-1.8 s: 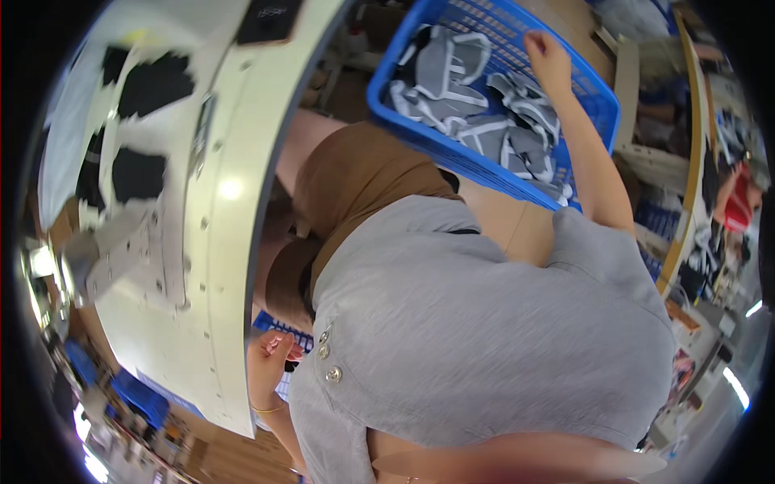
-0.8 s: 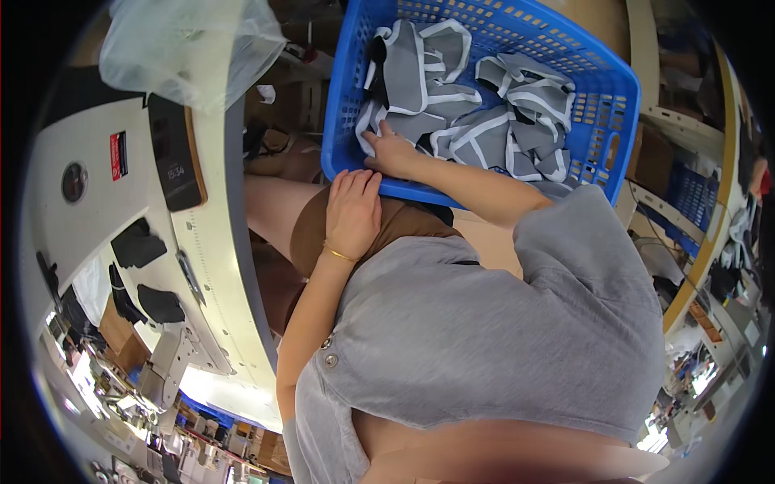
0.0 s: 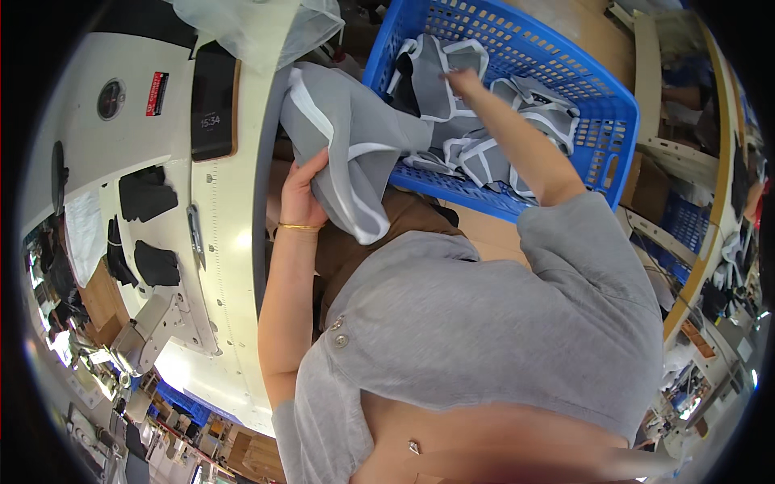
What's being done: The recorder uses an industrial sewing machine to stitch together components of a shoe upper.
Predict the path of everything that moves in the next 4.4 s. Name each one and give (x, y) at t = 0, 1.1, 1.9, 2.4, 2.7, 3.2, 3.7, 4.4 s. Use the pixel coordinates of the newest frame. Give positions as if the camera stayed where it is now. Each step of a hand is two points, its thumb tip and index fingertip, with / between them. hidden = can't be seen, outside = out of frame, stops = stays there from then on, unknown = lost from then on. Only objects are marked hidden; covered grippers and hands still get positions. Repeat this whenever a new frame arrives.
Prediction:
first bunch of grey shoe uppers with white trim: (345, 145) (423, 156) (372, 159) (358, 153) (354, 160) (394, 153) (386, 157) (360, 159)
left hand: (322, 150)/(328, 133) (427, 184)/(447, 167) (365, 162)/(353, 149) (353, 161)/(321, 147) (350, 163)/(322, 152) (364, 142)/(354, 130) (359, 155)/(337, 141) (333, 163)/(317, 152)
right hand: (435, 74)/(444, 79) (443, 141)/(425, 121) (432, 94)/(441, 99) (385, 90)/(416, 75) (437, 52)/(426, 50) (423, 112)/(419, 98) (405, 121)/(400, 110) (480, 60)/(476, 52)

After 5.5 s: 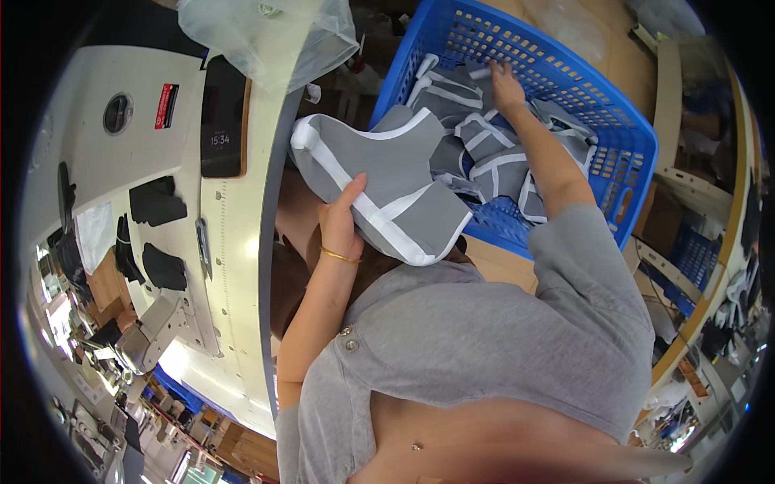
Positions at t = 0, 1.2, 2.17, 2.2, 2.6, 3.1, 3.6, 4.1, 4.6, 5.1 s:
first bunch of grey shoe uppers with white trim: (381, 181) (414, 191) (240, 355) (234, 362) (215, 384) (200, 378) (191, 364) (177, 371) (172, 389) (183, 381)
left hand: (361, 178)/(354, 170) (400, 186)/(368, 167) (285, 384)/(215, 407) (278, 389)/(214, 417) (194, 384)/(184, 369) (212, 376)/(191, 376) (201, 372)/(180, 370) (187, 376)/(164, 370) (186, 383)/(169, 385) (253, 335)/(236, 322)
right hand: (499, 86)/(493, 62) (632, 130)/(610, 135) (290, 348)/(249, 318) (282, 348)/(239, 326) (214, 389)/(191, 395) (187, 379)/(176, 378) (175, 356)/(163, 361) (224, 402)/(209, 408) (313, 209)/(295, 206) (447, 184)/(435, 151)

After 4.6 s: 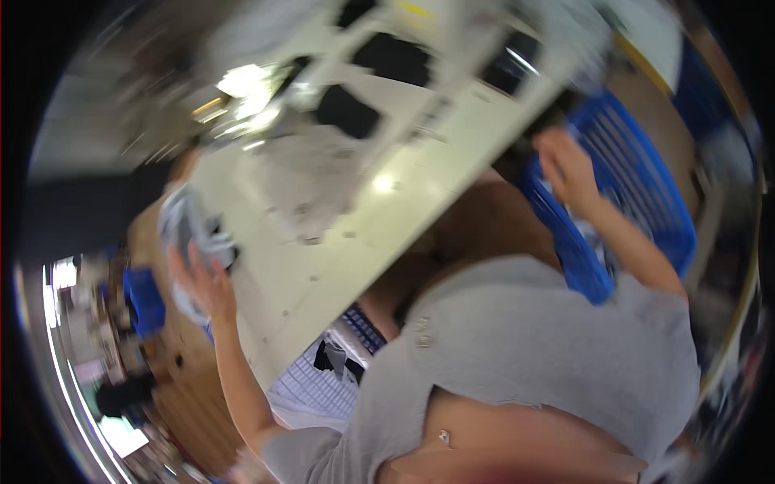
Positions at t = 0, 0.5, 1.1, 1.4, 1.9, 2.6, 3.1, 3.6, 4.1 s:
second bunch of grey shoe uppers with white trim: hidden (571, 165) (571, 165) (564, 170) (563, 168) (625, 150) (576, 156) (541, 167) (550, 163)
grey shoe upper with black lining: hidden (562, 191) (624, 163) (624, 163) (624, 163) (624, 163) (624, 163) (610, 174) (661, 165)
left hand: (215, 256)/(195, 239) (420, 222)/(421, 195) (576, 209)/(586, 175) (569, 221)/(573, 203) (563, 218)/(566, 207) (596, 194)/(602, 152) (571, 151)/(559, 143) (531, 164)/(516, 152) (537, 163)/(529, 149)
right hand: (545, 155)/(540, 144) (544, 230)/(543, 202) (589, 210)/(580, 192) (575, 174)/(592, 178) (578, 173)/(580, 175) (636, 170)/(634, 159) (581, 215)/(585, 201) (543, 190)/(536, 180) (621, 176)/(621, 170)

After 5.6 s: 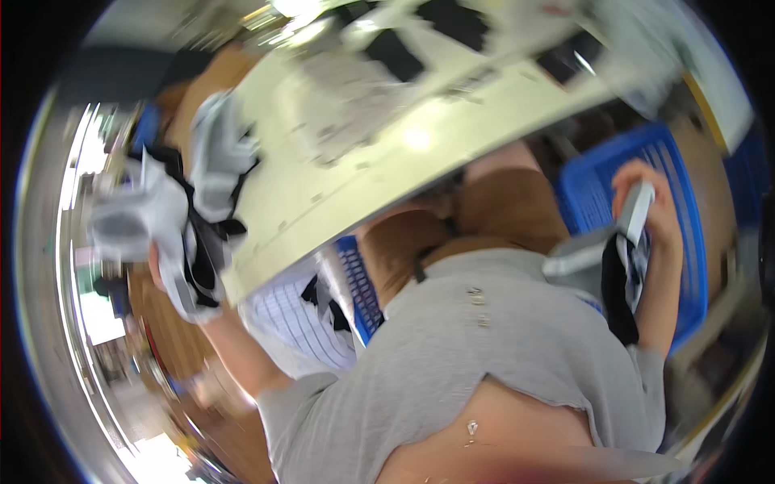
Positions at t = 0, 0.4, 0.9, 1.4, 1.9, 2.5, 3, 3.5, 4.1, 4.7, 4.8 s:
second bunch of grey shoe uppers with white trim: (163, 230) (176, 170) (231, 146) (208, 154) (218, 153) stops
grey shoe upper with black lining: (612, 260) (293, 284) (219, 238) (300, 168) (323, 174) (337, 164) (313, 184) (312, 180) (324, 171) stops
left hand: (161, 265)/(159, 239) (145, 180)/(157, 164) (230, 160)/(199, 158) (221, 141)/(206, 121) (274, 209)/(270, 198) (341, 184)/(323, 166) (310, 186)/(314, 177) (299, 160)/(313, 163) (322, 162)/(315, 169) (286, 142)/(292, 150) (284, 139)/(289, 149)
right hand: (630, 203)/(617, 186) (471, 195)/(430, 195) (357, 172)/(325, 178) (320, 90)/(304, 88) (367, 120)/(339, 97) (364, 154)/(352, 139) (383, 164)/(371, 168) (381, 163)/(368, 159) (390, 167)/(383, 163) (478, 84)/(479, 73) (482, 91)/(481, 79)

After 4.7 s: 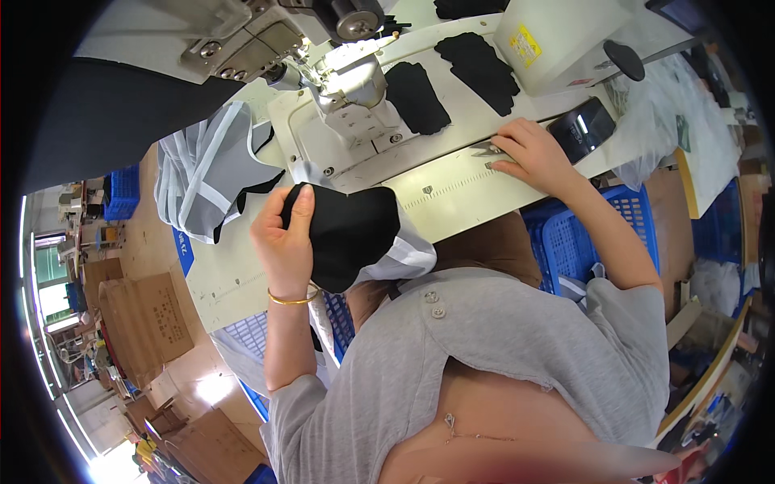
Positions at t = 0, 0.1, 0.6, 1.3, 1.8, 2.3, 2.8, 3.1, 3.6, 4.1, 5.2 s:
grey shoe upper with black lining: (357, 236) (358, 231) (383, 223) (396, 231) (395, 233) (389, 224) (384, 222) (382, 226) (357, 206) (341, 163) (367, 188)
metal thread snips: (490, 149) (495, 143) (475, 62) (406, 159) (395, 157) (408, 163) (439, 125) (405, 170) (403, 155) (385, 98) (386, 112)
black fabric piece: (480, 70) (480, 70) (476, 73) (383, 207) (381, 212) (377, 205) (366, 213) (364, 212) (334, 178) (318, 131) (357, 151)
left hand: (308, 188)/(310, 195) (307, 185)/(307, 194) (336, 173)/(343, 178) (341, 178)/(358, 170) (340, 184)/(360, 176) (341, 180)/(351, 174) (328, 183)/(337, 175) (326, 179)/(334, 170) (318, 136)/(319, 130) (306, 90)/(302, 88) (337, 158)/(341, 115)
right hand: (500, 150)/(505, 141) (501, 156)/(504, 145) (476, 70)/(479, 60) (380, 193)/(387, 187) (378, 188)/(391, 189) (391, 190)/(397, 176) (407, 140)/(407, 143) (383, 187)/(379, 180) (373, 166)/(381, 171) (362, 117)/(376, 132) (356, 120)/(364, 133)

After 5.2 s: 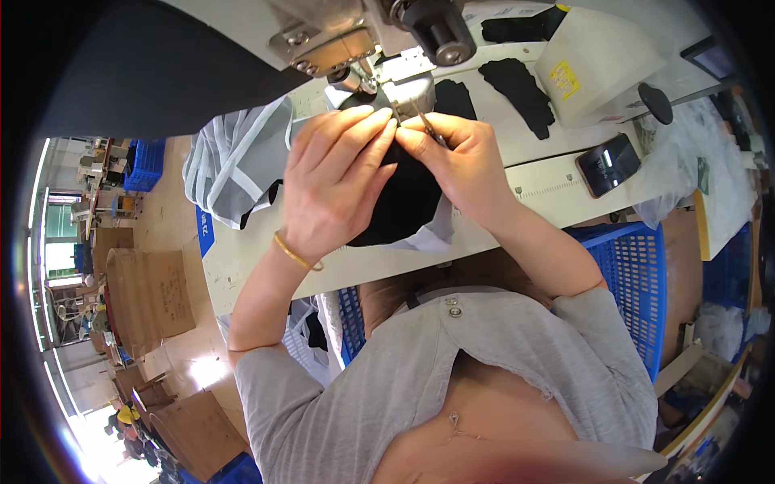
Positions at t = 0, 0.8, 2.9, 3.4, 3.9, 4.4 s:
grey shoe upper with black lining: (406, 200) (403, 200) (367, 157) (380, 220) (416, 254) (406, 231)
metal thread snips: (432, 131) (445, 157) (428, 111) (463, 190) (434, 199) (458, 184)
black fabric piece: (400, 163) (397, 159) (363, 130) (416, 173) (423, 232) (413, 226)
left hand: (380, 167)/(389, 127) (378, 172)/(388, 135) (328, 117)/(344, 111) (355, 209)/(348, 159) (395, 233)/(410, 200) (367, 198)/(365, 204)
right hand: (403, 134)/(408, 147) (418, 175)/(406, 171) (404, 117)/(421, 120) (436, 194)/(443, 181) (418, 209)/(419, 188) (433, 182)/(439, 184)

